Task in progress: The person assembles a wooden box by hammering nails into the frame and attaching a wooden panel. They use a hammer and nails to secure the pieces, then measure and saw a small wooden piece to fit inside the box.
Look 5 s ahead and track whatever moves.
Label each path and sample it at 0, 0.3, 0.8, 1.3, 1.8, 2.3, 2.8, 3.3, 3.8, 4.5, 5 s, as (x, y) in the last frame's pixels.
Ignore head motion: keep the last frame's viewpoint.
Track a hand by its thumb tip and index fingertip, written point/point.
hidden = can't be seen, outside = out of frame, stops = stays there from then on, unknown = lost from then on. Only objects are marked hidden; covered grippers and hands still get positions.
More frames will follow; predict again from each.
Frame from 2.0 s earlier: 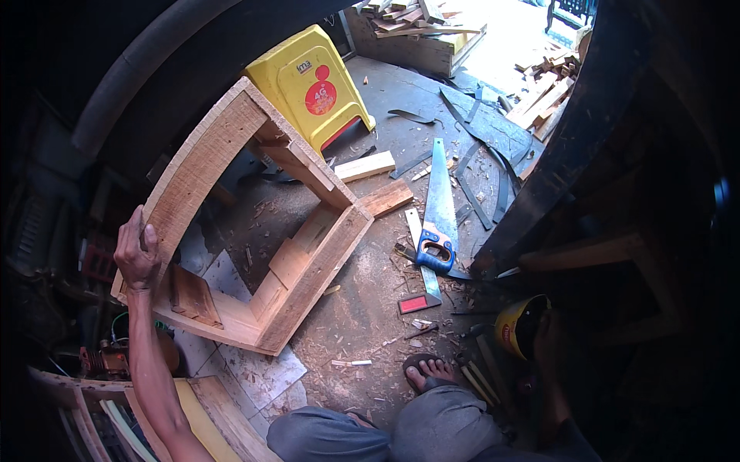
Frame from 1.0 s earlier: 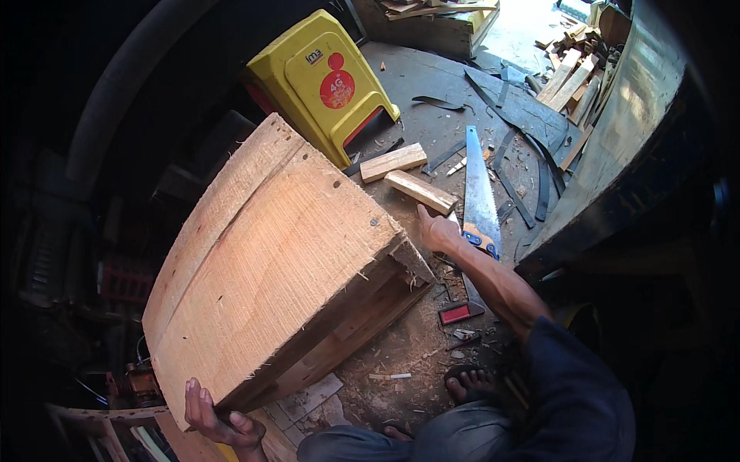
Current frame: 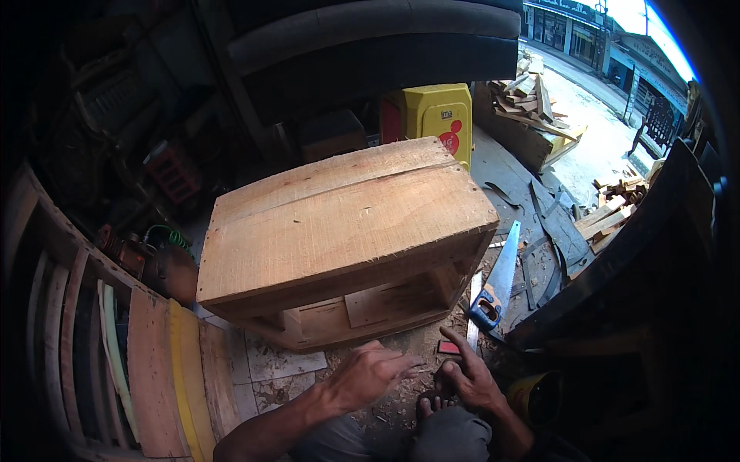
claw hammer: hidden hidden hidden hidden (532, 234) (470, 215) (513, 138) hidden (476, 253) (496, 218) (514, 214)
steel nail: (415, 366) (427, 199) (428, 208) (427, 209) (424, 210) (416, 217) (414, 230) stops
left hand: (410, 375)/(418, 359) (430, 225)/(424, 215) (439, 216)/(432, 212) (442, 216)/(437, 210) (439, 215)/(437, 211) (465, 223)/(463, 218) (362, 210)/(364, 200) (376, 207)/(379, 200) (368, 207)/(365, 200) (378, 206)/(378, 198) (386, 205)/(381, 200)
right hand: (443, 367)/(446, 334) (479, 439)/(487, 429) (476, 433)/(487, 425) (480, 430)/(492, 421) (551, 302)/(564, 246) (572, 259)/(566, 188) (596, 206)/(590, 159) (663, 155)/(653, 151) (567, 266)/(569, 237) (585, 256)/(594, 228) (592, 260)/(594, 238)

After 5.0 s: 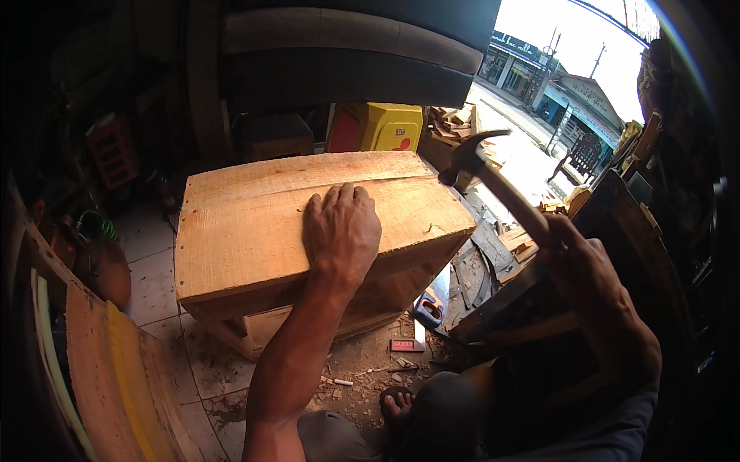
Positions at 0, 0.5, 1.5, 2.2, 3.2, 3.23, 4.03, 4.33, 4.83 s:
claw hammer: (511, 199) (626, 161) (454, 317) (442, 430) (442, 430) (442, 430) (442, 430) (442, 430) hidden
left hand: (341, 200)/(330, 196) (329, 198)/(318, 198) (357, 207)/(333, 200) (330, 222)/(332, 177) (329, 222)/(322, 176) (330, 222)/(322, 175) (323, 218)/(317, 174) (330, 220)/(321, 177) (441, 342)/(435, 313)
right hand: (533, 235)/(529, 223) (586, 166)/(569, 174) (455, 350)/(467, 345) (470, 378)/(469, 380) (453, 382)/(452, 380) (450, 384)/(448, 383) (447, 383)/(446, 380) (448, 383)/(446, 377) (449, 342)/(446, 334)

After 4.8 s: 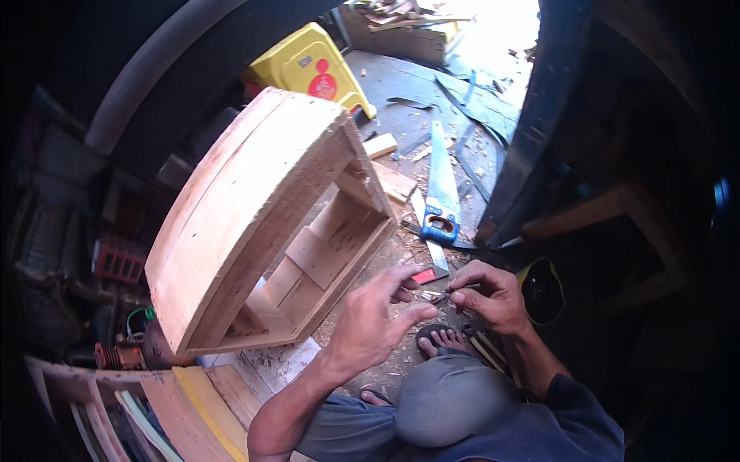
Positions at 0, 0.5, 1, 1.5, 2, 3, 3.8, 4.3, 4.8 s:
claw hammer: hidden hidden hidden (392, 296) (140, 306) (159, 322) (135, 238) hidden (218, 329)
steel nail: (444, 296) (211, 279) (194, 266) (196, 263) (207, 258) (232, 258) (232, 258) hidden hidden
left hand: (431, 309)/(418, 268) (224, 280)/(215, 277) (205, 265)/(207, 267) (206, 260)/(208, 265) (215, 258)/(215, 261) (182, 273)/(179, 274) (179, 280)/(178, 282) (173, 291)/(174, 293) (178, 283)/(178, 283)
right hand: (455, 297)/(451, 285) (497, 345)/(501, 338) (493, 334)/(496, 317) (452, 308)/(441, 271) (261, 240)/(204, 210) (274, 263)/(251, 247) (258, 209)/(246, 165) (110, 133)/(151, 107) (312, 268)/(329, 253)

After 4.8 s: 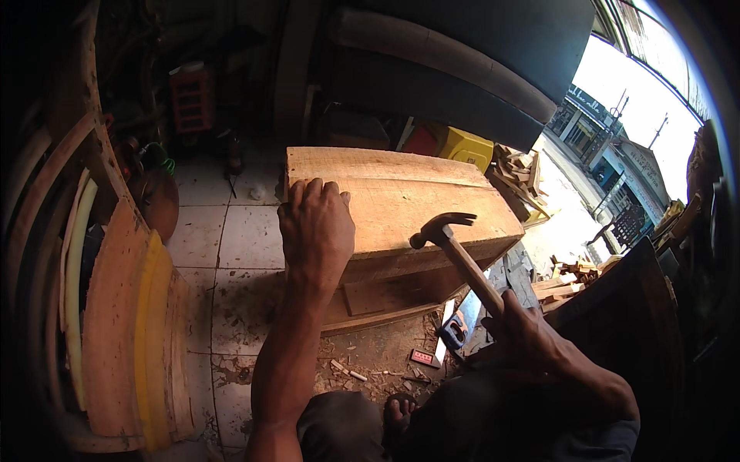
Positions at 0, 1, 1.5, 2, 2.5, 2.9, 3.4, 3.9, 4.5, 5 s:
wooden box frame: (393, 231) (393, 231) (396, 232) (399, 297) (377, 297) (348, 282) (346, 279) (331, 271) (346, 267) (314, 284)
left hand: (343, 194)/(329, 192) (318, 192)/(288, 171) (284, 193)/(275, 192) (251, 232)/(260, 216) (214, 331)/(233, 311) (201, 302)/(208, 295) (199, 290)/(192, 283) (217, 297)/(206, 299) (347, 303)/(339, 319) (265, 232)/(271, 283)
right hand: (520, 286)/(528, 286) (470, 405)/(471, 399) (495, 206)/(490, 213) (500, 359)/(506, 344) (465, 367)/(481, 350) (404, 387)/(413, 375) (401, 379)/(416, 360) (395, 370)/(404, 348) (411, 377)/(411, 368) (392, 314)/(369, 317)

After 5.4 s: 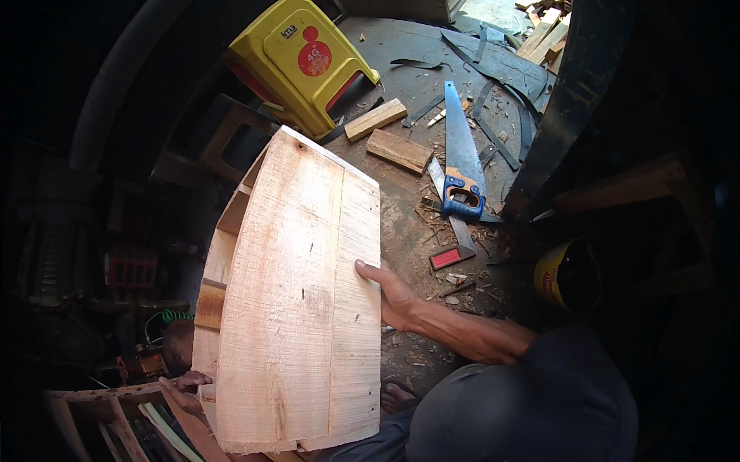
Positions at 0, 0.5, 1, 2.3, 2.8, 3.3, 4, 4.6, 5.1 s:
wooden box frame: (295, 295) (261, 282) (243, 282) (248, 296) stops
steel nail: hidden hidden hidden hidden hidden hidden (382, 274) (195, 198) (204, 183)
left hand: (162, 375)/(195, 380) (201, 374)/(226, 372) (407, 382)/(402, 378) (190, 286)/(163, 261) (210, 240)/(180, 223) (224, 242)/(191, 226) (376, 281)/(391, 264) (196, 192)/(201, 193) (206, 178)/(215, 188)
right hand: (359, 261)/(351, 260) (346, 298)/(352, 254) (294, 371)/(270, 280) (563, 270)/(562, 270) (568, 270)/(567, 270) (566, 261)/(569, 262) (434, 284)/(428, 289) (463, 331)/(469, 313) (504, 293)/(505, 263)

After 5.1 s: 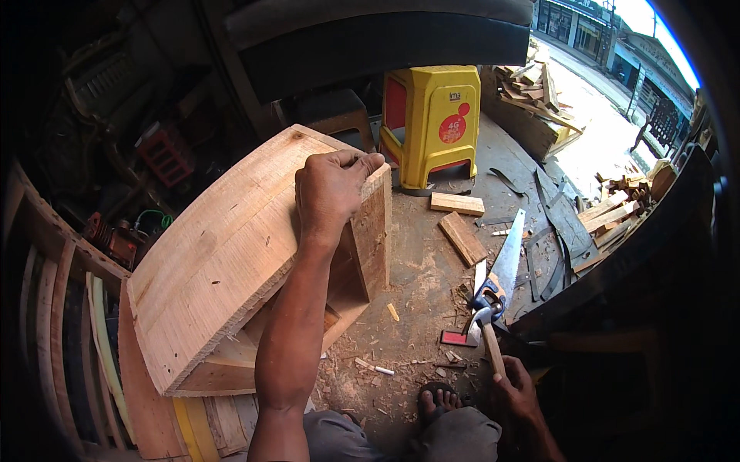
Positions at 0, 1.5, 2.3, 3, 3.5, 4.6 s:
claw hammer: (493, 346) (433, 166) (412, 145) (470, 196) (456, 193) (433, 108)
steel nail: (369, 158) (353, 164) (356, 171) (358, 157) (367, 157) (365, 167)
left hand: (380, 157)/(370, 169) (369, 167)/(358, 166) (369, 177)/(358, 172) (361, 160)/(356, 157) (373, 158)/(366, 161) (367, 170)/(358, 156)
right hand: (495, 379)/(502, 359) (451, 214)/(453, 182) (452, 175)/(459, 165) (487, 230)/(484, 216) (471, 230)/(468, 212) (458, 161)/(466, 152)

